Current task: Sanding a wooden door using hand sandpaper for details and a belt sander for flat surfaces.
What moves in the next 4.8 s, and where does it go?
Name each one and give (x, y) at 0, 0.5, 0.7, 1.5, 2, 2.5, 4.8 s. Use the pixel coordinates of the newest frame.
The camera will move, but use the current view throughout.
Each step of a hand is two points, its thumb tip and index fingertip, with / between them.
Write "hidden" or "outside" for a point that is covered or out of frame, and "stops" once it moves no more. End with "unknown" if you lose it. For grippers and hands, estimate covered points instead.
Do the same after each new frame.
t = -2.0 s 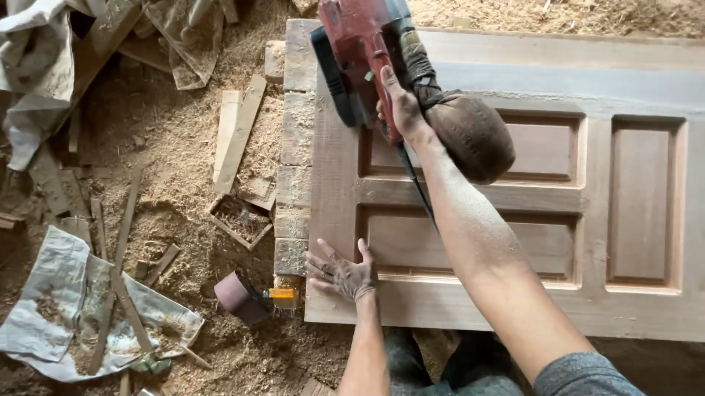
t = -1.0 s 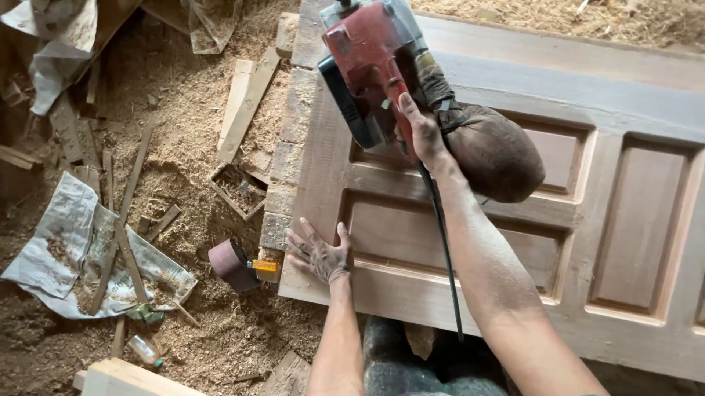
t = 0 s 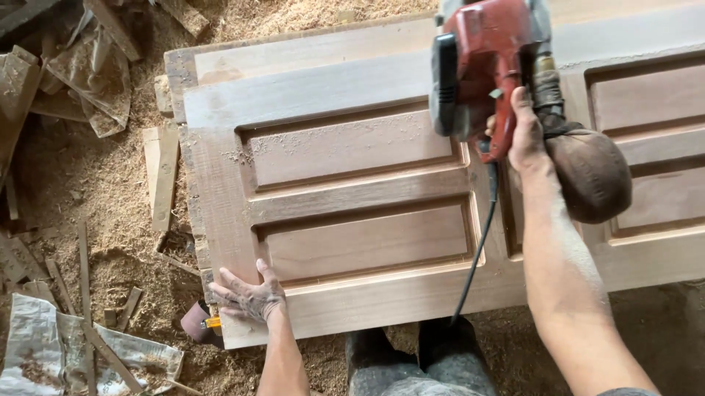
red belt sander with dust bag: (501, 79) (502, 60) (450, 62) (197, 84) (158, 132) (216, 244) (200, 148)
left hand: (259, 260)/(219, 269) (255, 260)/(216, 270) (254, 260)/(215, 270) (262, 261)/(218, 268) (265, 259)/(219, 266) (129, 287)/(107, 288) unknown
right hand: (519, 88)/(494, 106) (519, 68)/(491, 79) (464, 72)/(444, 97) (207, 92)/(220, 121) (176, 142)/(199, 175) (249, 257)/(268, 269) (228, 163)/(248, 188)

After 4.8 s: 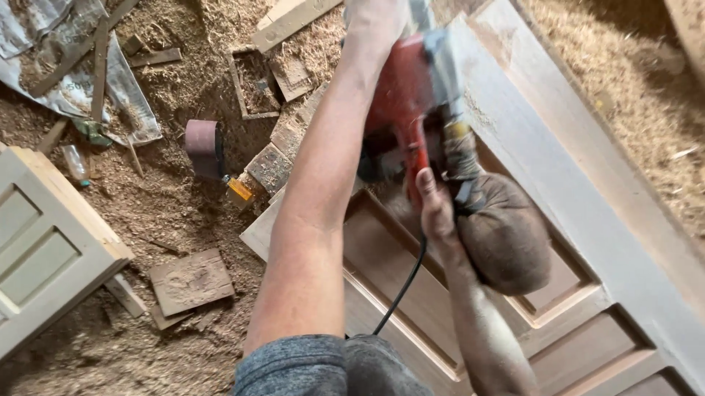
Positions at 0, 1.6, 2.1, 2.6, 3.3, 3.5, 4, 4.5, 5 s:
red belt sander with dust bag: (416, 123) (397, 185) (489, 110) (389, 164) (290, 252) (286, 236) (366, 160) (438, 70) (541, 152)
right hand: (425, 171)/(405, 192) (416, 232)/(405, 245) (499, 158)/(462, 183) (402, 208)/(386, 225) (314, 287)/(323, 284) (307, 285)/(318, 276) (375, 204)/(366, 224) (452, 103)/(424, 121) (559, 183)/(525, 179)

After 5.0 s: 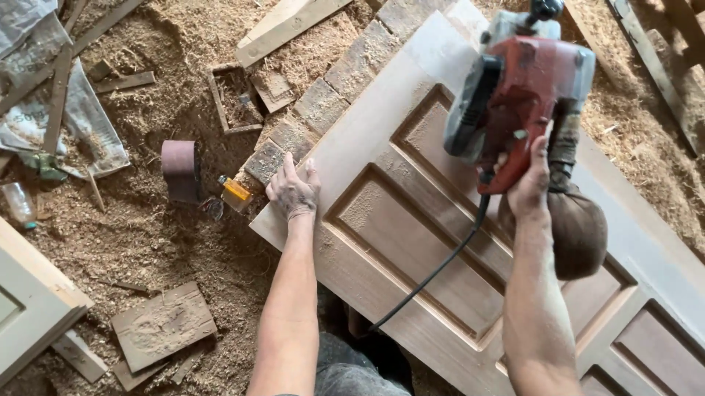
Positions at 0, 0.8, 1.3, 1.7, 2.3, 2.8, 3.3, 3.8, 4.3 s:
red belt sander with dust bag: (527, 112) (517, 35) (447, 16) (474, 69) (568, 166) (639, 244) (679, 253) (614, 157) (513, 41)
left hand: (312, 164)/(290, 154) (306, 159)/(288, 149) (310, 169)/(289, 157) (309, 165)/(287, 154) (300, 167)/(294, 170) (302, 159)/(293, 168) (303, 159)/(296, 168) (300, 158)/(293, 169) (304, 160)/(294, 163)
right hand: (547, 134)/(515, 140) (531, 56)/(504, 60) (454, 35)/(433, 60) (484, 90)/(451, 119) (573, 189)/(540, 190) (649, 268)/(612, 255) (697, 276)/(651, 257) (620, 174)/(575, 176) (522, 55)/(487, 74)

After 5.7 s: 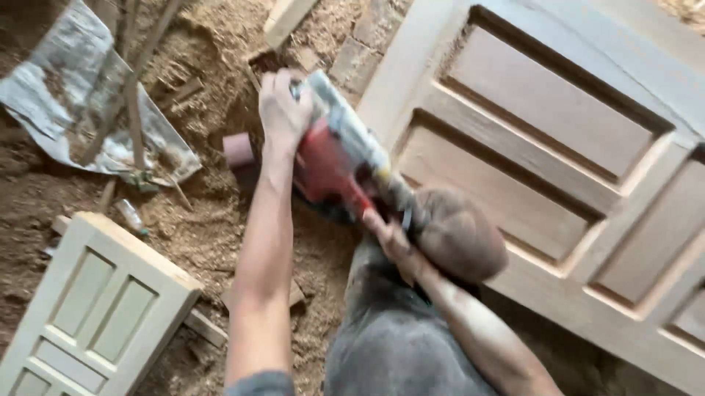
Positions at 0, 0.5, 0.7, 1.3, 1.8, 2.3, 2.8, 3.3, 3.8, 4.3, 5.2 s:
red belt sander with dust bag: (344, 171) (406, 208) (482, 256) (513, 287) (390, 223) (331, 190) (472, 260) (588, 336) (577, 334) (445, 260) (350, 230)
left hand: (302, 82)/(298, 70) (380, 124)/(383, 113) (477, 164)/(480, 164) (542, 200)/(550, 200) (389, 138)/(395, 133) (320, 108)/(323, 103) (489, 170)/(496, 170) (630, 263)/(642, 262) (633, 271)/(644, 272) (471, 184)/(479, 182) (326, 154)/(328, 148)
right hand: (368, 202)/(367, 186) (424, 254)/(422, 236) (484, 293)/(473, 282) (508, 332)/(478, 329) (386, 274)/(387, 254) (327, 248)/(325, 234) (483, 321)/(470, 286) (589, 389)/(565, 369) (559, 378)/(535, 355) (436, 312)/(429, 291) (364, 283)/(365, 264)

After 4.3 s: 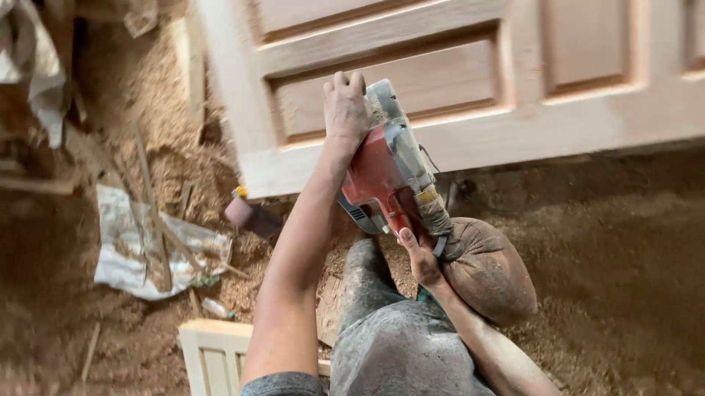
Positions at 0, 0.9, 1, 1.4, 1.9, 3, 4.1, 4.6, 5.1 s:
red belt sander with dust bag: (386, 181) (291, 210) (318, 206) (468, 182) (666, 154) (470, 144) (544, 147) (455, 178) (491, 153)
left hand: (359, 101)/(361, 94) (247, 166)/(241, 159) (273, 157)/(269, 151) (433, 107)/(435, 97) (687, 43)/(703, 27) (430, 81)/(416, 57) (487, 51)/(494, 47) (415, 127)/(407, 101) (446, 83)/(448, 72)
right hand: (405, 233)/(400, 219) (310, 244)/(316, 230) (343, 241)/(346, 228) (484, 231)/(472, 220) (678, 213)/(634, 207) (486, 206)/(499, 187) (619, 209)/(612, 195) (485, 236)/(496, 212) (514, 195)/(503, 188)

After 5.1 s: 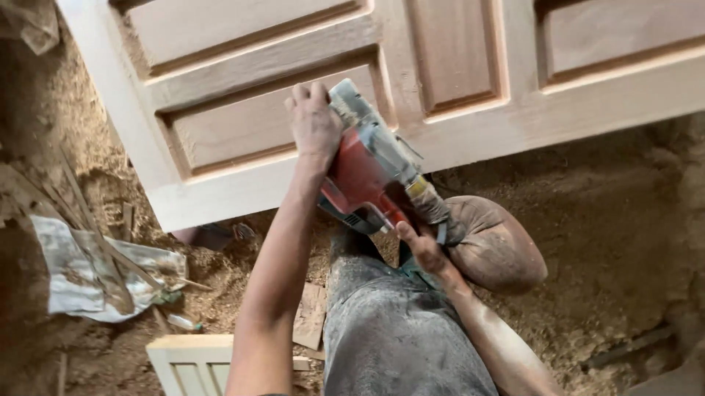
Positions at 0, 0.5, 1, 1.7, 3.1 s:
red belt sander with dust bag: (374, 178) (446, 149) (354, 173) (185, 232) (191, 194)
left hand: (326, 113)/(324, 104) (427, 58)/(438, 48) (328, 96)/(330, 77) (124, 192)/(123, 185) (133, 136)/(134, 135)
right hand: (394, 219)/(393, 207) (460, 203)/(441, 221) (370, 225)/(360, 231) (205, 268)/(211, 253) (212, 233)/(228, 251)

